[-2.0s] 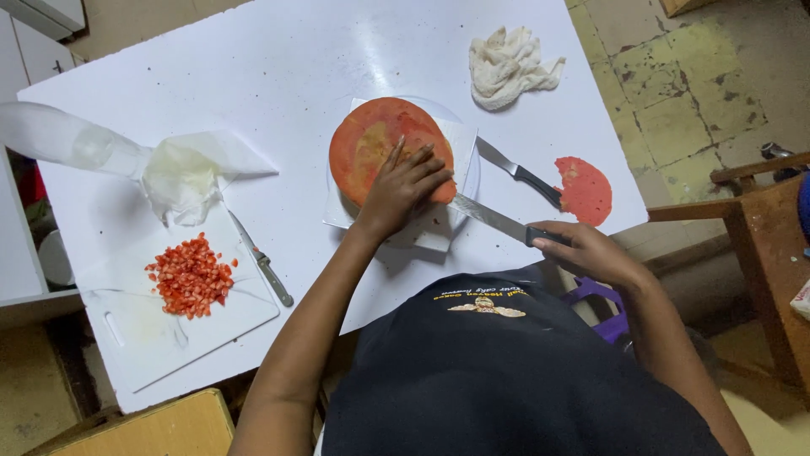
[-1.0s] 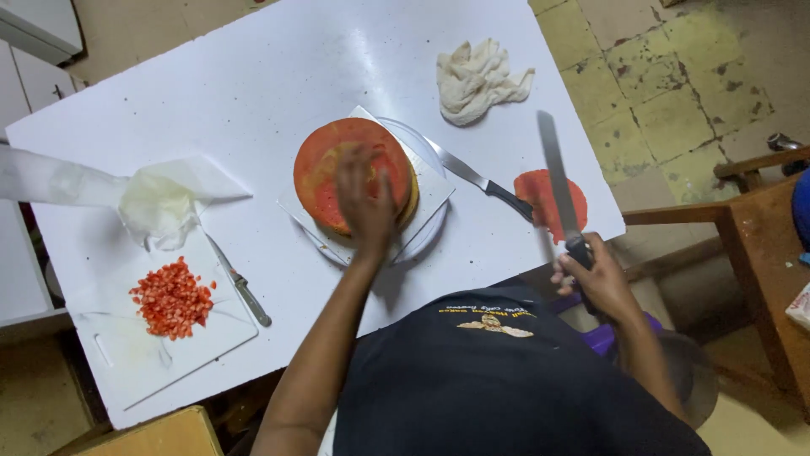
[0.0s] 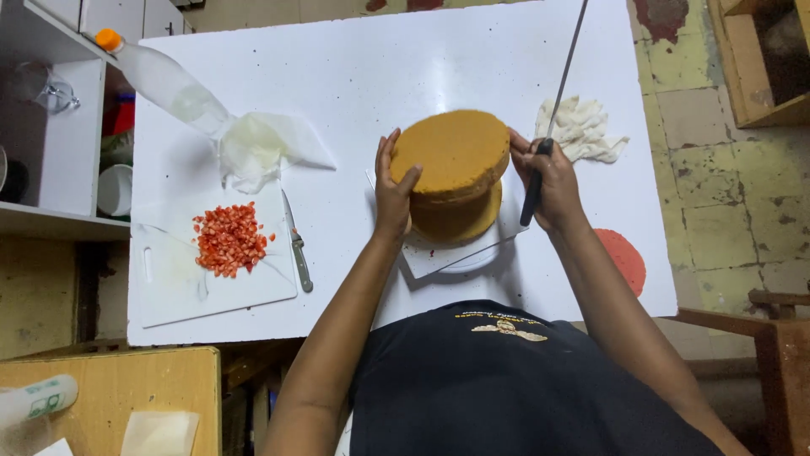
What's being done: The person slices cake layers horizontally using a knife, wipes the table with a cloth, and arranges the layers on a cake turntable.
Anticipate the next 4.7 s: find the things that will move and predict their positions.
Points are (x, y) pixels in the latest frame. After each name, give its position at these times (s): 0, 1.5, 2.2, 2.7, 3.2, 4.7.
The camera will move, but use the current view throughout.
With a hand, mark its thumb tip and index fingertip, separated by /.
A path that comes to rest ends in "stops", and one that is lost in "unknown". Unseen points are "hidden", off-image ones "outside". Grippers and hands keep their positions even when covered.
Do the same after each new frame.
long black-handled serrated knife: (552, 127) (523, 194) (517, 235) (517, 234) (507, 244) (606, 207)
golden-brown cake layer: (451, 152) (463, 180) (458, 182) (459, 188) (458, 188) (450, 181)
square silver cake board: (449, 251) (449, 251) (487, 241) (478, 254) (525, 202) (438, 247)
white round cake turntable: (466, 263) (466, 263) (506, 217) (477, 144) (397, 239) (445, 267)
left hand: (418, 164)/(393, 130) (483, 223)/(509, 189) (499, 192)/(493, 153) (486, 225)/(511, 191) (484, 191)/(469, 155) (388, 232)/(373, 219)
right hand: (522, 155)/(531, 148) (538, 237)/(524, 250) (527, 247)/(519, 246) (533, 242)/(523, 239) (514, 249)/(507, 244) (624, 244)/(626, 231)

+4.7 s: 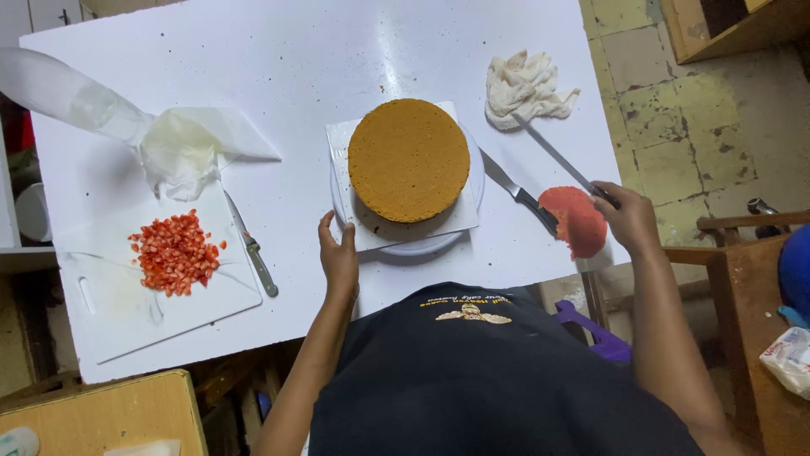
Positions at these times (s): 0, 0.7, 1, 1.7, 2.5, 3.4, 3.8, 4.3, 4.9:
long black-handled serrated knife: (567, 165) (519, 149) stops
left hand: (349, 224)/(331, 211) (347, 219)/(327, 201) (346, 215)/(347, 213) (341, 211)/(346, 212) (359, 232)/(345, 209) (390, 218)/(352, 170) (383, 216)/(348, 170) (356, 162)/(339, 137) (373, 172)/(350, 147)
right hand: (588, 201)/(588, 186) (474, 162)/(475, 139) (476, 180)/(474, 179) (485, 193)/(444, 212) (479, 195)/(489, 181) (443, 208)/(453, 179) (437, 211)/(450, 169) (451, 198)/(474, 135) (464, 167)/(462, 147)

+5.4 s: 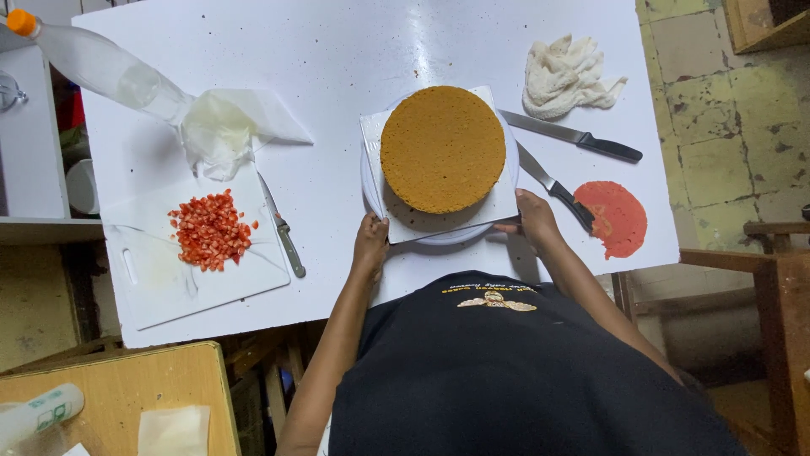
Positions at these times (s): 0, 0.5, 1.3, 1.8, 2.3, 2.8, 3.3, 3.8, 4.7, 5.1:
white cloth: (567, 77) (567, 77) (555, 81) (661, 211) (650, 175) (635, 173) (567, 135) (578, 130) stops
golden-brown cake layer: (442, 149) (434, 153) (427, 163) (427, 163) (427, 163) (427, 163) (431, 158) (434, 149) (349, 53) (350, 62)
square silver cake board: (443, 224) (433, 228) (424, 227) stops
left hand: (383, 218)/(377, 211) (375, 218)/(372, 216) (376, 241)/(356, 224) (525, 161)/(553, 100) outside (571, 231)/(574, 231) (392, 179)/(358, 162) (411, 168)/(377, 134) (335, 58)/(313, 62) (324, 98)/(313, 91)
right hand: (519, 192)/(511, 191) (498, 195)/(494, 194) (567, 79)/(584, 64) (756, 176)/(782, 170) (621, 240)/(655, 197) (685, 148)/(715, 113) (549, 114)/(547, 91) (486, 158)/(492, 119) (464, 159)/(481, 146) (439, 134)/(450, 120)

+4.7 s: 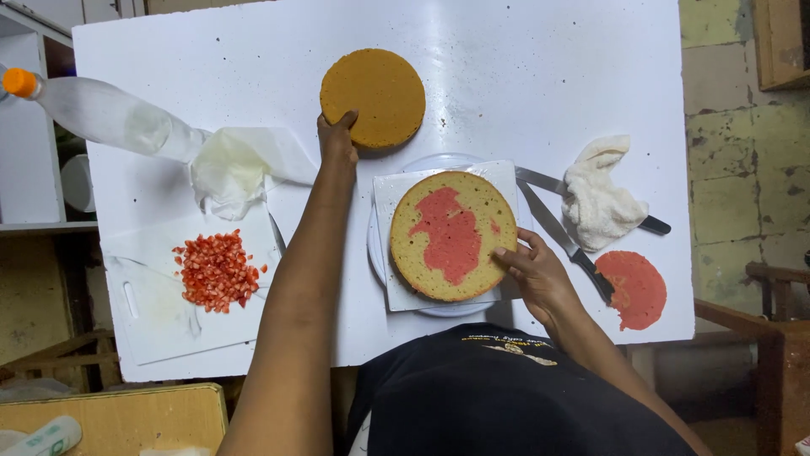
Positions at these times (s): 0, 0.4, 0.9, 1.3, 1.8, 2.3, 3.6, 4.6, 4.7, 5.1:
pink marbled cake layer: (452, 234) (451, 232) (500, 94) (503, 105) stops
plain yellow cake layer: hidden hidden (452, 239) (452, 239) (452, 239) (445, 272) (447, 261) stops
square silver cake board: (418, 298) (418, 298) (418, 298) (455, 306) (454, 305) (444, 337) (448, 328) stops
white round cake turntable: (449, 312) (449, 312) (449, 312) (457, 315) (455, 314) (446, 343) (451, 339) stops
crumpled parchment paper: (238, 170) (238, 170) (238, 170) (238, 170) (238, 170) (238, 170) (238, 170) (134, 178) (140, 198) (191, 226)
left hand: (357, 105)/(333, 103) (345, 157)/(333, 145) (381, 258)/(368, 243) (386, 278)/(365, 250) (384, 280)/(365, 251) (392, 302)/(368, 271) (347, 228)/(346, 219) (164, 208)/(172, 199) (180, 229)/(176, 223) (247, 275)/(239, 269)
right hand: (493, 252)/(508, 226) (470, 230)/(480, 203) (527, 91)/(532, 82) (555, 160)/(552, 147) (525, 262)/(534, 240) (497, 304)/(517, 257) (499, 308)/(504, 257) (496, 294)/(502, 250) stops

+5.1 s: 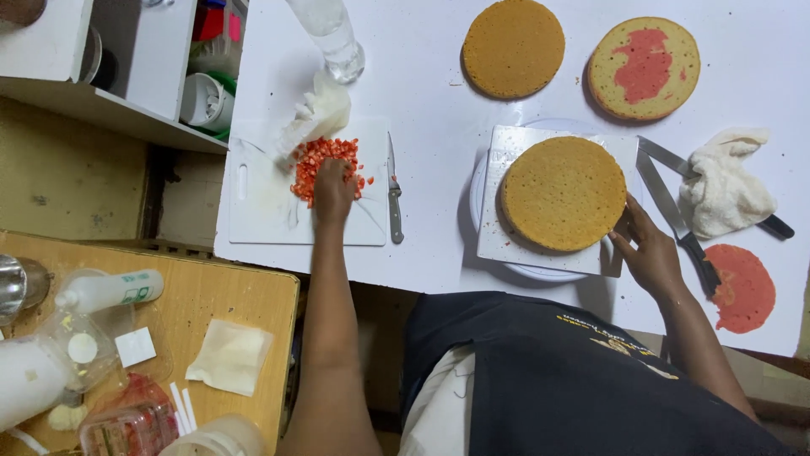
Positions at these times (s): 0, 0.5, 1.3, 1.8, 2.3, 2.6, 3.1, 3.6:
white cloth: (725, 185) (725, 185) (725, 185) (725, 185) (725, 185) (718, 183) (768, 222) (758, 283)
pinch of diced strawberries: hidden (335, 195) (343, 195) (522, 181) hidden hidden hidden hidden
left hand: (355, 176)/(350, 169) (347, 202)/(336, 187) (349, 197)/(344, 188) (503, 198)/(524, 167) unknown
right hand: (610, 236)/(627, 191) (612, 235)/(626, 191) (613, 233)/(627, 189) (616, 232)/(632, 192) (655, 217)/(658, 191) (749, 212)/(772, 190) outside/(796, 238) outside

